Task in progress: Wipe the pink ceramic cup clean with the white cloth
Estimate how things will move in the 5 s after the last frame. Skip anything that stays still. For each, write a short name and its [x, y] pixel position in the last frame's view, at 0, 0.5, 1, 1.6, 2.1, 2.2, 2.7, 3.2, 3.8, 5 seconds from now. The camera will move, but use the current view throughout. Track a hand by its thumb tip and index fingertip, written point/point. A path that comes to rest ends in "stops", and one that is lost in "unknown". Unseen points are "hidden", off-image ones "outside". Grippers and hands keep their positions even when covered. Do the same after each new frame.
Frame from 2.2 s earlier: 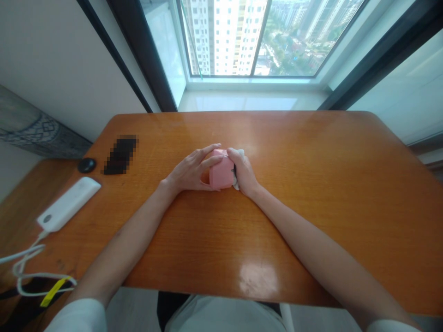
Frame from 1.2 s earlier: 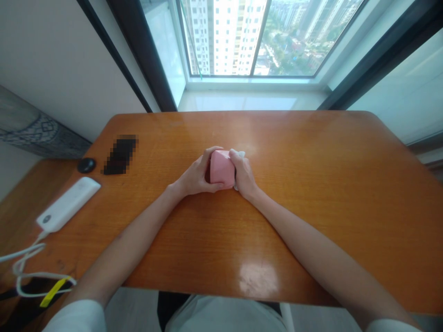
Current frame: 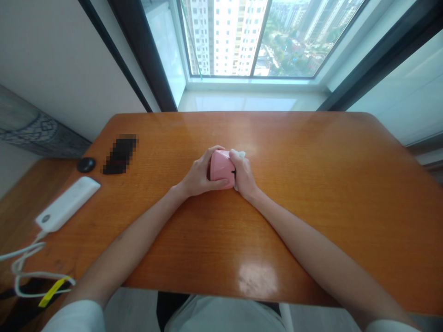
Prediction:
left hand: [230, 186]/[224, 151] [228, 193]/[231, 156] [228, 195]/[228, 154] [225, 190]/[226, 155] [228, 195]/[228, 153] [230, 192]/[227, 153] [224, 187]/[223, 148] [228, 196]/[227, 155] stops

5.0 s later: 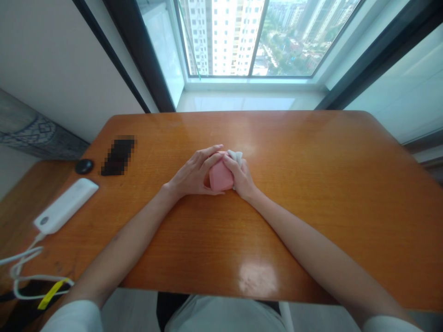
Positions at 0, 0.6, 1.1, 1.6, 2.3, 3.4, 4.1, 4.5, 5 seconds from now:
left hand: [223, 197]/[224, 154] [225, 188]/[221, 148] [228, 193]/[223, 151] [224, 200]/[225, 151] [227, 197]/[222, 148] [227, 193]/[224, 152] [225, 197]/[224, 154] [224, 193]/[221, 149] [227, 190]/[222, 153]
right hand: [223, 155]/[223, 168] [221, 158]/[223, 170] [226, 154]/[223, 165] [224, 155]/[223, 165] [224, 154]/[224, 164] [231, 149]/[224, 165] [229, 150]/[223, 166] [223, 154]/[223, 168] [225, 154]/[221, 167]

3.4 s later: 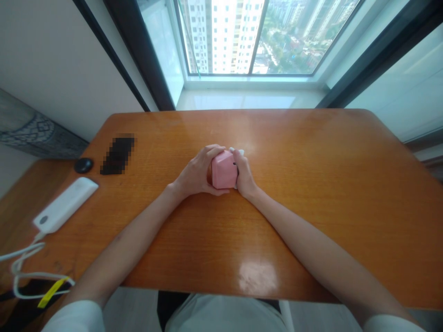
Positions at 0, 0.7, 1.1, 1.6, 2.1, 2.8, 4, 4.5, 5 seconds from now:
white cloth: [239, 160] [238, 161] [236, 160] [236, 160] [238, 168] [237, 170] [239, 160] stops
right hand: [232, 148]/[225, 163] [229, 149]/[224, 165] [223, 153]/[223, 167] [226, 152]/[221, 165] [234, 147]/[222, 166] stops

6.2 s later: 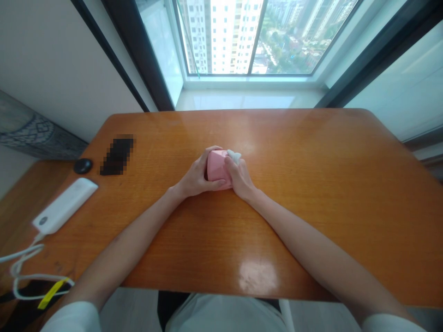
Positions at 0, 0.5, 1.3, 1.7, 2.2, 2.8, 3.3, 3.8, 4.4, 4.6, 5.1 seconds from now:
white cloth: [235, 159] [239, 160] [237, 160] [238, 168] [238, 163] [237, 162] [240, 163] [238, 177] stops
left hand: [227, 186]/[222, 150] [228, 193]/[223, 151] [227, 187]/[222, 151] [226, 199]/[226, 151] [226, 191]/[221, 147] [227, 187]/[223, 150] [229, 192]/[226, 151] [227, 198]/[226, 150] [227, 197]/[225, 149] [228, 193]/[224, 148] [226, 197]/[224, 149]
right hand: [224, 154]/[222, 167] [231, 149]/[222, 165] [227, 152]/[222, 166] [234, 145]/[222, 164] [229, 150]/[224, 168] [228, 150]/[224, 168] [234, 146]/[224, 165] [236, 143]/[224, 163] [237, 143]/[224, 164] unknown

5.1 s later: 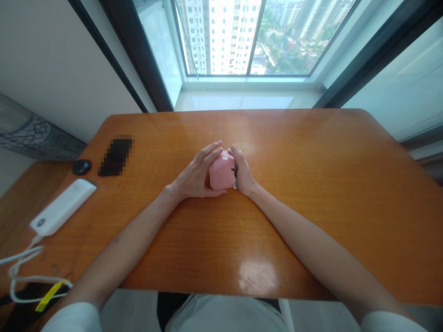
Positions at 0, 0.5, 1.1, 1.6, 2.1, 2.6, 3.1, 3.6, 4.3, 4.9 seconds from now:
white cloth: [236, 179] [236, 163] [235, 161] [237, 167] [233, 163] [235, 160] [237, 182] stops
left hand: [225, 197]/[223, 150] [224, 185]/[220, 147] [227, 186]/[222, 152] [227, 195]/[225, 154] [224, 185]/[222, 153] [222, 183]/[221, 147] [229, 196]/[221, 144] [228, 187]/[222, 144] [223, 185]/[223, 143] [222, 183]/[224, 147]
right hand: [234, 144]/[224, 166] [226, 150]/[223, 168] [221, 156]/[220, 167] [231, 147]/[219, 165] [216, 163]/[219, 170] [221, 155]/[225, 170] [231, 141]/[223, 156] [231, 140]/[223, 154] [232, 138]/[226, 152] [239, 133]/[226, 157]

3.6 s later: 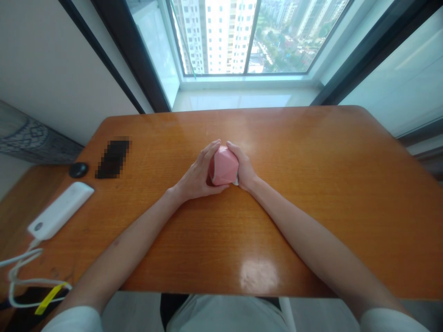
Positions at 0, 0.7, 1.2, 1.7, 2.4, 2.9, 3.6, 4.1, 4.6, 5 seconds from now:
right hand: [227, 139]/[221, 154] [229, 137]/[223, 152] [235, 132]/[224, 157] [235, 133]/[224, 157] [231, 136]/[224, 158] [229, 141]/[217, 160] [225, 143]/[218, 158] [226, 140]/[224, 156] [229, 140]/[226, 160] [231, 139]/[224, 160]

